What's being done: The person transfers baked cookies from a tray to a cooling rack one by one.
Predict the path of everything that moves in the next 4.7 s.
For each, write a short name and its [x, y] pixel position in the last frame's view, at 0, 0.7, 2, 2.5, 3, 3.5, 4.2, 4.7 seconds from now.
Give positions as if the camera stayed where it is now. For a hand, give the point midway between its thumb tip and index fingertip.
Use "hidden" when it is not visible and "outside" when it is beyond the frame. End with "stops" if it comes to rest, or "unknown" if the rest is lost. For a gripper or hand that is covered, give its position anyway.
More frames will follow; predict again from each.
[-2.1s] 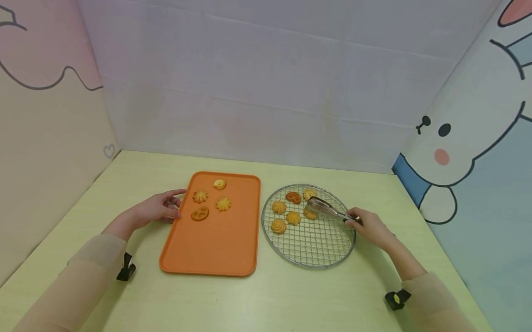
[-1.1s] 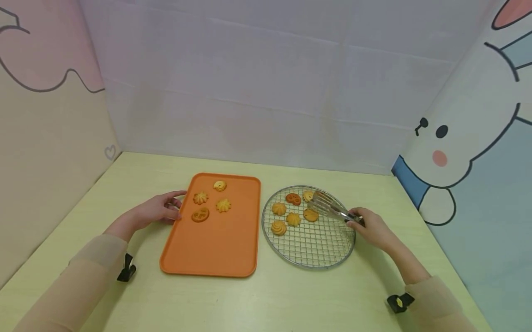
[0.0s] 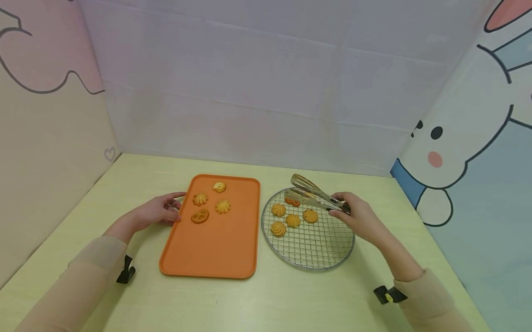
metal tongs: [318, 196] [291, 194] [250, 204] [247, 206] [243, 206] [242, 206] [242, 206] [247, 202]
right hand: [330, 205] [301, 202] [259, 209] [255, 210] [251, 209] [249, 209] [251, 210] [258, 207]

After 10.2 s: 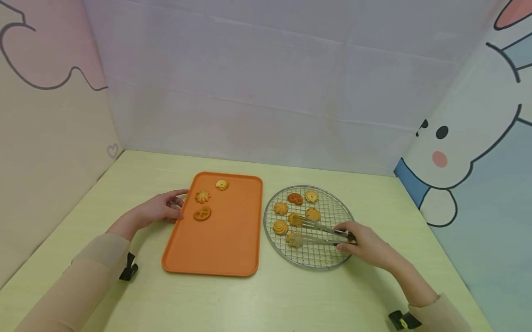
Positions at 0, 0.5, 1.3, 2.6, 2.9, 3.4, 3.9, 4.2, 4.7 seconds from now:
metal tongs: [322, 235] [319, 222] [300, 205] [246, 206] [239, 208] [230, 213] [225, 218] stops
right hand: [335, 237] [331, 226] [312, 212] [258, 213] [250, 215] [239, 219] [235, 223] stops

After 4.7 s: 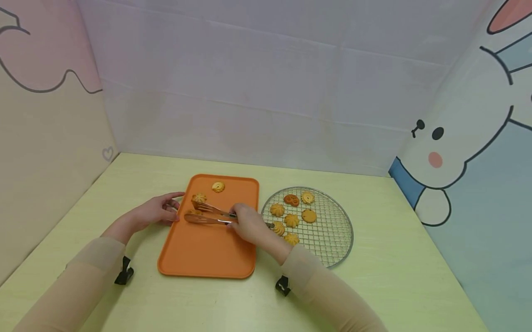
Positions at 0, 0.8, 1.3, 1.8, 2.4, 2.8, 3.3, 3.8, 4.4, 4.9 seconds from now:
metal tongs: [217, 216] [216, 219] [224, 220] [230, 220] [222, 219] [223, 219] [225, 219] [229, 214] [244, 206] [257, 201]
pretzel-shaped cookie: [194, 215] [191, 219] [198, 220] [202, 220] [204, 219] [203, 218] [205, 218] [208, 214] [220, 206] [233, 200]
right hand: [227, 221] [228, 224] [235, 223] [240, 224] [233, 223] [234, 222] [237, 223] [241, 220] [256, 214] [270, 209]

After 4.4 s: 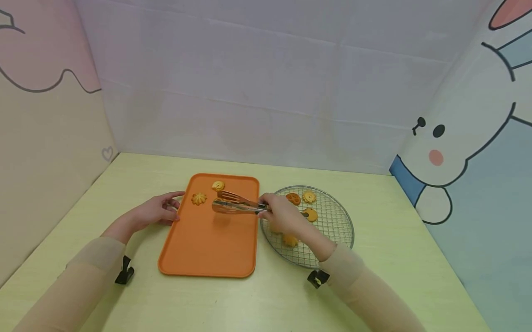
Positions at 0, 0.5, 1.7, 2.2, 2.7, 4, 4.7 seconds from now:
metal tongs: [244, 204] [256, 199] [305, 201] [325, 211] [334, 230] [336, 239] [334, 231]
pretzel-shaped cookie: [221, 203] [233, 197] [278, 196] [298, 205] [307, 223] [311, 235] [312, 239]
right hand: [256, 212] [270, 207] [320, 209] [339, 219] [346, 238] [348, 245] [345, 235]

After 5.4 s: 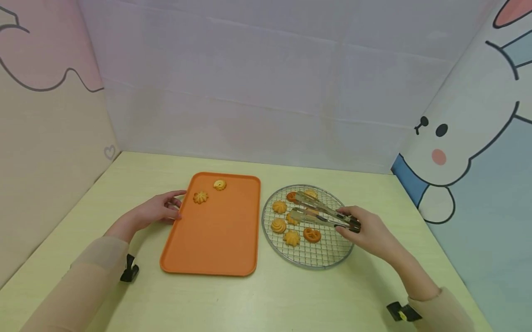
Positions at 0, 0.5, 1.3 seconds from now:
metal tongs: [325, 213] [310, 204] [279, 190]
right hand: [335, 220] [321, 211] [290, 198]

